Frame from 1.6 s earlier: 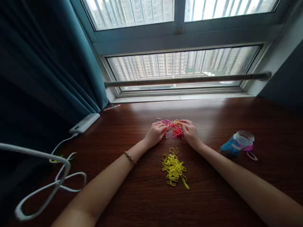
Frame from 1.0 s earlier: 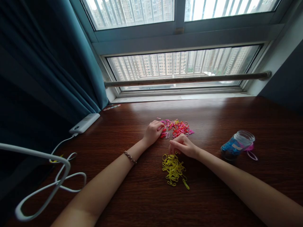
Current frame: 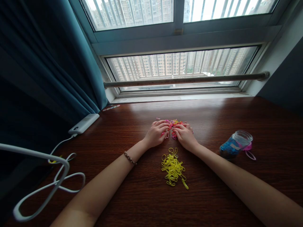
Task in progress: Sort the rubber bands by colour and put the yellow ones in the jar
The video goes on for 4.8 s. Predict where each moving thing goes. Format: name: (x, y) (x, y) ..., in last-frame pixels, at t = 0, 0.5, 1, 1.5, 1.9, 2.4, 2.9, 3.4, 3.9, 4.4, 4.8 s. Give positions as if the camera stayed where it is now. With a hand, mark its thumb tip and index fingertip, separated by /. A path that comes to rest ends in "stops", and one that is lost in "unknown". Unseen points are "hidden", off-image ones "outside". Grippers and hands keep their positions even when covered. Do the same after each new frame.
left hand: (169, 133)/(172, 129) (167, 132)/(170, 127) (163, 128)/(166, 126) (161, 126)/(163, 124) (164, 128)/(167, 126) (173, 144)/(175, 144) (175, 148)/(174, 150) (167, 130)/(171, 126) stops
right hand: (175, 130)/(172, 132) (175, 130)/(173, 132) (179, 126)/(174, 126) (163, 147)/(161, 148) (163, 150)/(166, 153) (184, 123)/(183, 120) (186, 125)/(182, 123) (186, 125)/(182, 123) (186, 126)/(183, 123) (184, 128)/(182, 124) (184, 127)/(181, 124)

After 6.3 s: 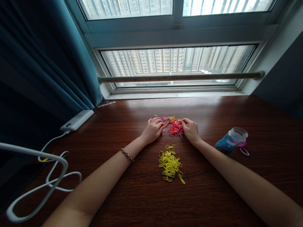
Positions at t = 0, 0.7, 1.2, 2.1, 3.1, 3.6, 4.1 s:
left hand: (164, 127)/(165, 125) (164, 128)/(166, 125) (158, 124)/(160, 125) (173, 149)/(174, 149) (162, 123)/(162, 116) (161, 123)/(162, 121) (158, 122)/(160, 121)
right hand: (182, 121)/(179, 122) (179, 123)/(177, 122) (180, 122)/(178, 120) (182, 121)/(180, 121) (174, 128)/(173, 134) (178, 122)/(175, 126) (182, 125)/(176, 125)

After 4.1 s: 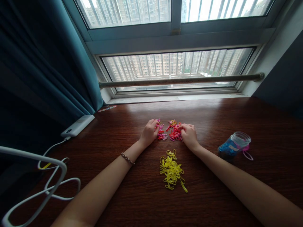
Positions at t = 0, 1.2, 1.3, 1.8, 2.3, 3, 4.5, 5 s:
left hand: (159, 126)/(161, 126) (162, 128)/(161, 130) (165, 130)/(163, 134) (176, 147)/(172, 150) (154, 121)/(158, 124) (165, 129)/(166, 121) (163, 130)/(163, 129) (165, 130)/(165, 130)
right hand: (183, 130)/(177, 129) (178, 131)/(177, 129) (178, 130)/(177, 128) (180, 128)/(178, 125) (172, 139)/(166, 139) (174, 126)/(171, 121) (176, 123)/(174, 122) (172, 128)/(172, 128)

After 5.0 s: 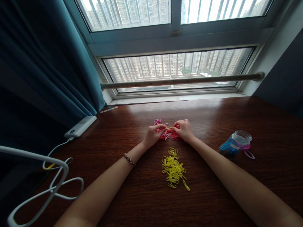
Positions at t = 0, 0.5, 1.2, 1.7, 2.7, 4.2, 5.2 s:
left hand: (167, 130)/(167, 129) (165, 127)/(165, 126) (175, 156)/(178, 156) (171, 134)/(175, 129) (171, 135)/(173, 128) (174, 138)/(175, 125) (165, 129)/(166, 129)
right hand: (173, 128)/(173, 128) (176, 122)/(175, 123) (179, 128)/(178, 128) (175, 126)/(176, 130) (180, 122)/(179, 121) (183, 126)/(182, 124) (182, 120)/(181, 122)

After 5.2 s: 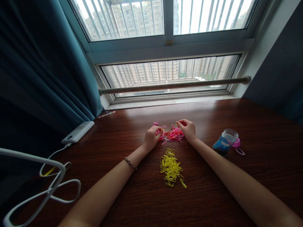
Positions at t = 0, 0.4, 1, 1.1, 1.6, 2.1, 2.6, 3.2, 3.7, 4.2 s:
left hand: (162, 131)/(163, 131) (161, 128)/(159, 126) (174, 158)/(175, 155) (172, 150)/(172, 148) (164, 139)/(161, 128) (161, 130)/(162, 128) (158, 129)/(158, 127) (155, 132)/(155, 133) (157, 125)/(158, 124) (160, 131)/(163, 127)
right hand: (177, 122)/(177, 124) (167, 156)/(164, 155) (176, 131)/(175, 130) (179, 127)/(178, 127) (173, 135)/(173, 129) (177, 123)/(176, 122) (176, 125)/(175, 123) (175, 125)/(174, 125) (176, 120)/(174, 125) (171, 128)/(169, 131)

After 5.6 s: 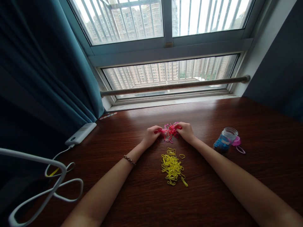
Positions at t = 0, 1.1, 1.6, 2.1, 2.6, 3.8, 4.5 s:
bunch of yellow rubber bands: (172, 166) (172, 166) (172, 166) (172, 166) (177, 168) (180, 165) (178, 166)
left hand: (162, 132)/(164, 130) (162, 129)/(165, 126) (159, 126)/(162, 125) (162, 155)/(159, 143) (177, 179)/(180, 158) (178, 174)/(178, 156) (173, 166)/(176, 160)
right hand: (176, 128)/(173, 129) (172, 127)/(171, 130) (175, 123)/(173, 128) (172, 155)/(170, 149) (189, 182)/(179, 168) (226, 160)/(252, 144) (184, 168)/(182, 167)

